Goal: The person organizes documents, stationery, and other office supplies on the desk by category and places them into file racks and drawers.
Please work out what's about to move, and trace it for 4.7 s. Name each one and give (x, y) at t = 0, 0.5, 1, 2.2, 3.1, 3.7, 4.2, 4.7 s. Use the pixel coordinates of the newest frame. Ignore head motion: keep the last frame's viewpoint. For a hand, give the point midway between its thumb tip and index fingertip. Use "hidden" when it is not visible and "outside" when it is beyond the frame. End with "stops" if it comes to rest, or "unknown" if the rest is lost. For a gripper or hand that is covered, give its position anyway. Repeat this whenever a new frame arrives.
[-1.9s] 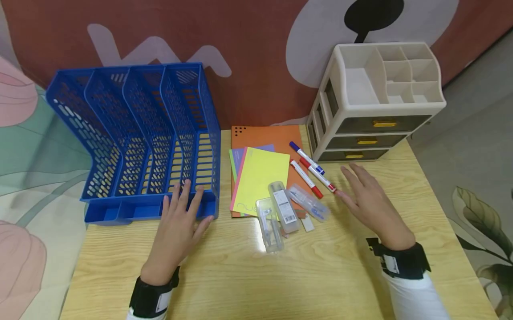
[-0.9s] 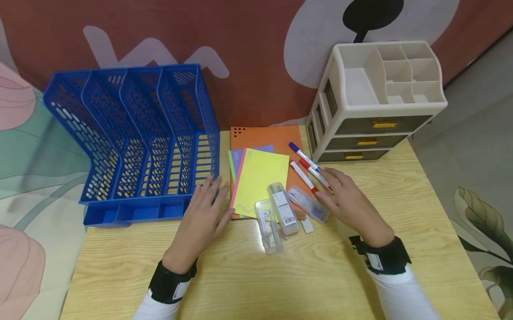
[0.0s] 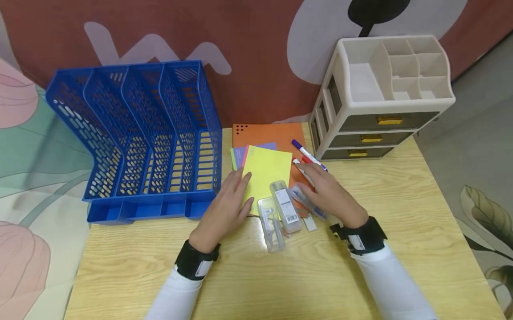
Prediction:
yellow notebook with pink spine: (265, 180) (265, 180) (265, 179) (264, 174) (258, 174) (256, 166) (255, 162) (252, 162)
left hand: (254, 187) (251, 181) (251, 177) (246, 163) (243, 158) (242, 151) (243, 152) (249, 164)
right hand: (298, 175) (291, 172) (290, 176) (292, 164) (286, 157) (280, 152) (277, 159) (280, 163)

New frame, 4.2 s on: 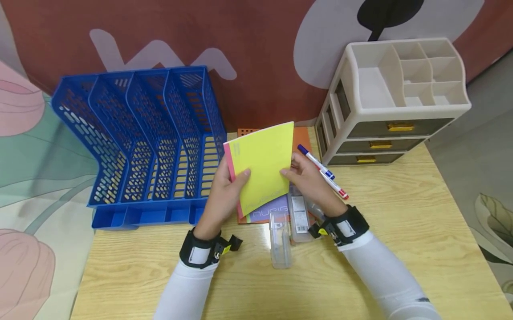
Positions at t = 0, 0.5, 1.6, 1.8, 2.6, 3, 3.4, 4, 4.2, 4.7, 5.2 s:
yellow notebook with pink spine: (261, 169) (258, 169) (223, 157) (211, 156) (162, 151) (161, 143) (171, 133) (187, 129) (190, 128) (194, 125) (199, 127)
left hand: (248, 159) (254, 170) (217, 165) (205, 163) (161, 160) (161, 149) (171, 140) (185, 135) (189, 133) (192, 127) (200, 131)
right hand: (283, 165) (286, 169) (311, 174) (314, 176) (325, 181) (331, 183) (336, 186) (340, 192) stops

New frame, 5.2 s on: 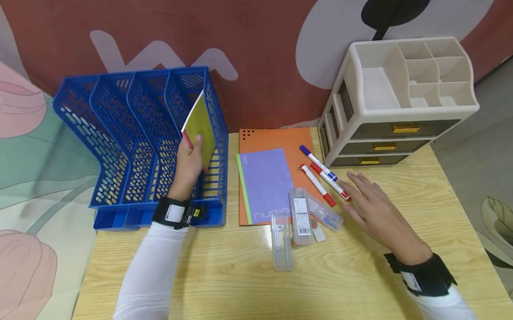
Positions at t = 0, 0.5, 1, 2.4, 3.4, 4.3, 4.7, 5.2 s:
yellow notebook with pink spine: (200, 128) (205, 129) (209, 134) (210, 139) stops
left hand: (201, 132) (211, 135) (215, 130) (208, 157) (242, 172) (249, 174) stops
right hand: (344, 196) (344, 197) (344, 197) (323, 186) (296, 185) (289, 181) (289, 180) (290, 177)

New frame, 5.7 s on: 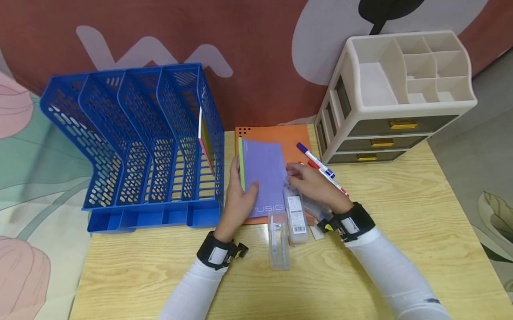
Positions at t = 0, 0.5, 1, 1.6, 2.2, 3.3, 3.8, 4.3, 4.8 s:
purple notebook with green spine: (263, 178) (258, 173) (257, 165) (263, 165) (256, 169) (255, 169) (231, 175) (192, 183) (157, 183)
left hand: (248, 167) (240, 165) (242, 162) (244, 167) (254, 169) (246, 185) (224, 188) (192, 187) (151, 183)
right hand: (288, 171) (285, 165) (281, 161) (284, 164) (283, 164) (295, 177) (316, 177) (325, 186) (333, 183)

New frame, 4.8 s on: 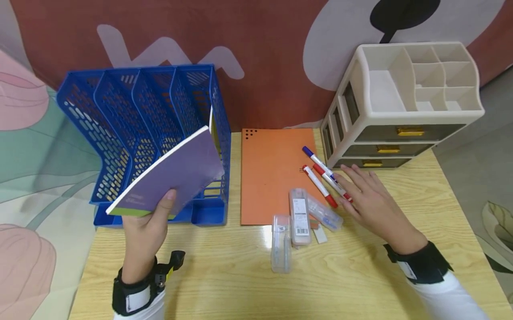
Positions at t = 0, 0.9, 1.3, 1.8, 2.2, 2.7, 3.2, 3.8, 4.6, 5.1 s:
purple notebook with green spine: (170, 178) (156, 149) (170, 139) (183, 130) (191, 125) (196, 122) (202, 122) (209, 132) (212, 137) (212, 137)
left hand: (162, 178) (156, 157) (169, 143) (184, 132) (193, 131) (198, 126) (207, 129) (214, 143) (207, 141) (206, 151)
right hand: (338, 187) (349, 192) (347, 195) (347, 197) (348, 197) (347, 198) (347, 199) (347, 198) (344, 192) (339, 189)

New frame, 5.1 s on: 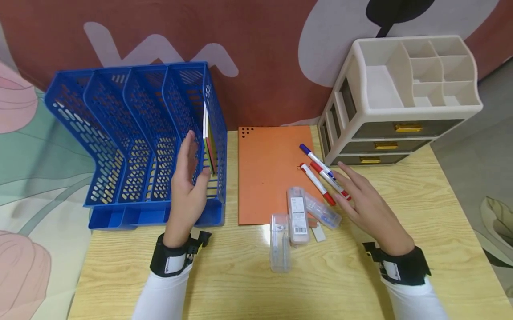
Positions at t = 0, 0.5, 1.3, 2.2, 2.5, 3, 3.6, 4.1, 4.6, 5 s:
orange folder: (275, 175) (275, 175) (275, 175) (275, 175) (275, 175) (276, 175) (277, 171) (276, 172) (272, 169) (268, 163)
red and white marker: (317, 184) (317, 184) (317, 184) (328, 181) (332, 185) (333, 186) (333, 186) (333, 186) (333, 186) hidden
left hand: (200, 151) (228, 164) (253, 169) (251, 177) (252, 178) (249, 174) (244, 167) (253, 170) (252, 167) (247, 162)
right hand: (336, 187) (325, 183) (300, 186) (304, 189) (304, 193) (304, 190) (306, 188) unknown

